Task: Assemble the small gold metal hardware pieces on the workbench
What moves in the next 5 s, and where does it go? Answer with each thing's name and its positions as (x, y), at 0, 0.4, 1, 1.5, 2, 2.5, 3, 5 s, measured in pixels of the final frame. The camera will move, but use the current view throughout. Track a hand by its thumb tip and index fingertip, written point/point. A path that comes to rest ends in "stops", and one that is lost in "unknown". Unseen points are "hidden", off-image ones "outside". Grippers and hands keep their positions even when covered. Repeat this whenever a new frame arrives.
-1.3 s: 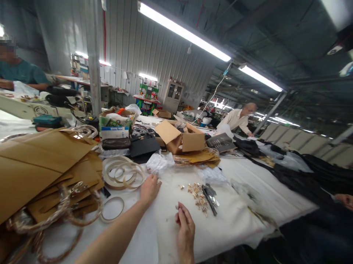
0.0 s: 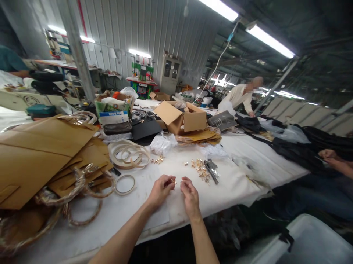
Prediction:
left hand: (175, 184)/(176, 179) (173, 185)/(177, 179) (173, 187)/(176, 181) (172, 186)/(174, 182) (174, 185)/(174, 182) (175, 185)/(178, 181) (176, 187)/(179, 180) (175, 198)/(177, 192)
right hand: (183, 183)/(180, 184) (178, 185)/(177, 185) (177, 186)/(177, 186) (184, 183)/(184, 184) (178, 185)/(176, 184) (179, 185)/(177, 184) (180, 184)/(177, 184) (197, 172)/(193, 175)

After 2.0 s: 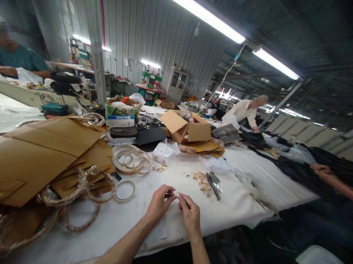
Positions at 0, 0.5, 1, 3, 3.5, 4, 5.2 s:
small gold metal hardware piece: (176, 194) (177, 195) (177, 195) hidden hidden hidden (136, 195)
left hand: (175, 197)/(175, 194) (177, 197)/(179, 193) (177, 200)/(181, 192) (175, 212)/(178, 205) (126, 204)/(133, 193) (126, 204)/(134, 193) (133, 201)/(137, 202)
right hand: (180, 197)/(177, 196) (181, 197)/(178, 196) (181, 196)/(178, 197) (199, 186)/(194, 188) (182, 186)/(181, 185) (134, 198)/(135, 189) (139, 203)/(138, 196)

